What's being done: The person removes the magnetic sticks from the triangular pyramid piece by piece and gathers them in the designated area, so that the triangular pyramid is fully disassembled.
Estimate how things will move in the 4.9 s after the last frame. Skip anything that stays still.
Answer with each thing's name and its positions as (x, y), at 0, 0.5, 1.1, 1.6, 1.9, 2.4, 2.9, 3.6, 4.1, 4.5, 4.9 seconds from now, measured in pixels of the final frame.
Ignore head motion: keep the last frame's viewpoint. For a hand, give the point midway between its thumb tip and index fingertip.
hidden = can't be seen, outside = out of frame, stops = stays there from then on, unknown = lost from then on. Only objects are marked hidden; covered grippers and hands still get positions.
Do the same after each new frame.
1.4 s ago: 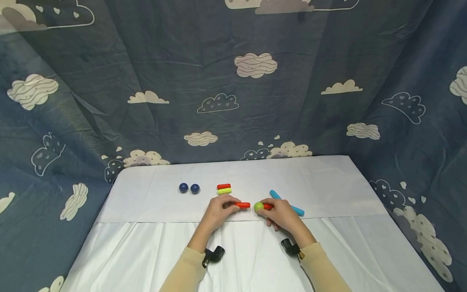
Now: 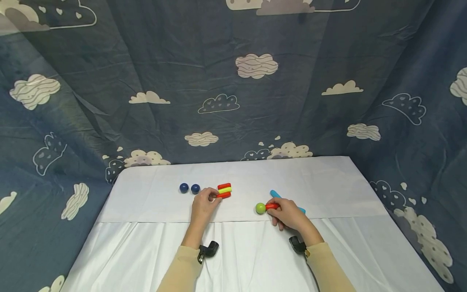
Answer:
green ball: (260, 208) (260, 209) (255, 211) (248, 214) (248, 214) (248, 216) (244, 202) (178, 182) (173, 186) stops
red magnetic stick: (271, 206) (271, 206) (265, 208) (259, 211) stops
light blue magnetic stick: (275, 195) (275, 195) (268, 196) (261, 199) stops
light blue magnetic stick: (301, 210) (300, 210) (294, 208) (286, 209) stops
left hand: (227, 195) (229, 195) (253, 209) (256, 213) (256, 213) (256, 214) (250, 200) (186, 180) (180, 184) stops
right hand: (273, 207) (272, 208) (266, 210) (260, 212) stops

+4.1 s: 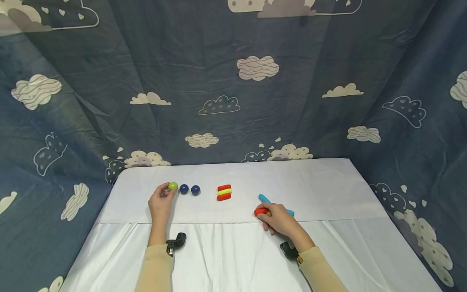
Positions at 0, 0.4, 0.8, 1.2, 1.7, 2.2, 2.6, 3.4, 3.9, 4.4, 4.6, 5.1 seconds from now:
red magnetic stick: (261, 211) (261, 211) (261, 211) (261, 211) (260, 213) (259, 215) (257, 218) (263, 213) (266, 219) (269, 223) (270, 224) (268, 227)
dark blue ball: hidden hidden hidden hidden (271, 203) (265, 204) (258, 207) (257, 204) (258, 207) (261, 210) stops
light blue magnetic stick: (264, 199) (264, 199) (264, 199) (264, 198) (260, 200) (253, 203) (247, 209) (247, 210) (247, 211) stops
light blue magnetic stick: (290, 213) (290, 212) (289, 212) (289, 212) (284, 206) (276, 201) (265, 199) (257, 193) (256, 196) (258, 199) (258, 200) (260, 202)
left hand: (180, 185) (179, 186) (181, 187) (176, 181) (221, 186) (253, 206) (251, 207) (252, 211) (252, 211) (254, 215) (255, 216) (253, 212)
right hand: (262, 213) (262, 213) (262, 213) (261, 213) (260, 214) (258, 217) (256, 221) (265, 218) (269, 209) (265, 208) (264, 210) (265, 212)

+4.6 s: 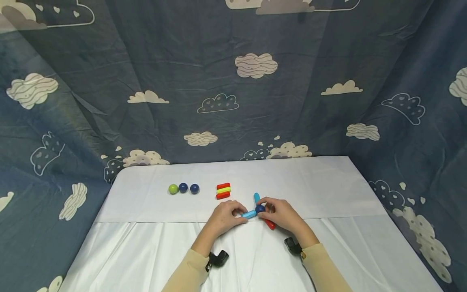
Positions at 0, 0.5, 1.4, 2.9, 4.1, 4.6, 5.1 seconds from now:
red magnetic stick: (269, 222) (267, 225) (267, 225) (269, 224) (267, 213) (269, 210) (269, 210)
light blue magnetic stick: (250, 215) (248, 213) (230, 201) hidden (223, 198) stops
light blue magnetic stick: (257, 199) (259, 200) (262, 200) (254, 200) (244, 212) (244, 211) (241, 208)
left hand: (254, 214) (252, 210) (235, 200) (244, 202) (248, 210) (248, 210) (244, 207)

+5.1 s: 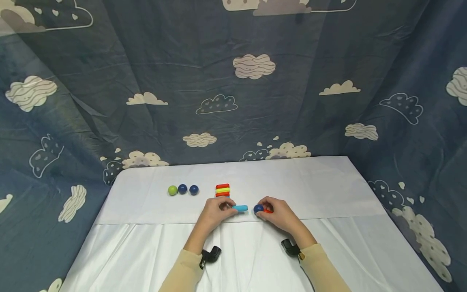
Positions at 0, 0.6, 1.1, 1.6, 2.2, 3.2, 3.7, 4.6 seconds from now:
red magnetic stick: (269, 211) (269, 211) (268, 211) (268, 211) (266, 211) (258, 215) (258, 211) (256, 209)
dark blue ball: (258, 209) (258, 210) (259, 210) (259, 210) (256, 211) (247, 215) (244, 211) (243, 211)
light blue magnetic stick: (240, 208) (226, 204) (223, 204) (224, 205) hidden (222, 204) stops
left hand: (243, 207) (229, 204) (226, 203) (228, 200) (246, 207) (253, 215) (251, 211) (250, 209)
right hand: (264, 208) (264, 208) (264, 208) (264, 208) (261, 209) (252, 213) (258, 210) (264, 207)

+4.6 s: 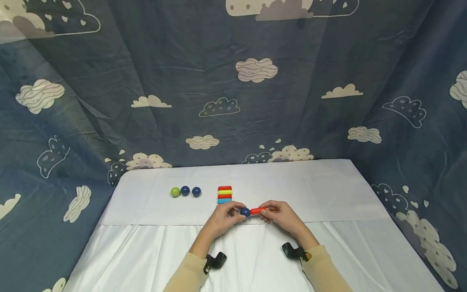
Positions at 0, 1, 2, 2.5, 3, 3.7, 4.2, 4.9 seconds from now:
red magnetic stick: (258, 211) (260, 208) (259, 209) (260, 209) (260, 209) (259, 207) (250, 209) (245, 208)
dark blue ball: (245, 213) (233, 201) (163, 189) (165, 192) stops
left hand: (252, 211) (240, 200) (169, 187) (171, 191) (168, 188) (243, 199) (252, 209) (248, 208)

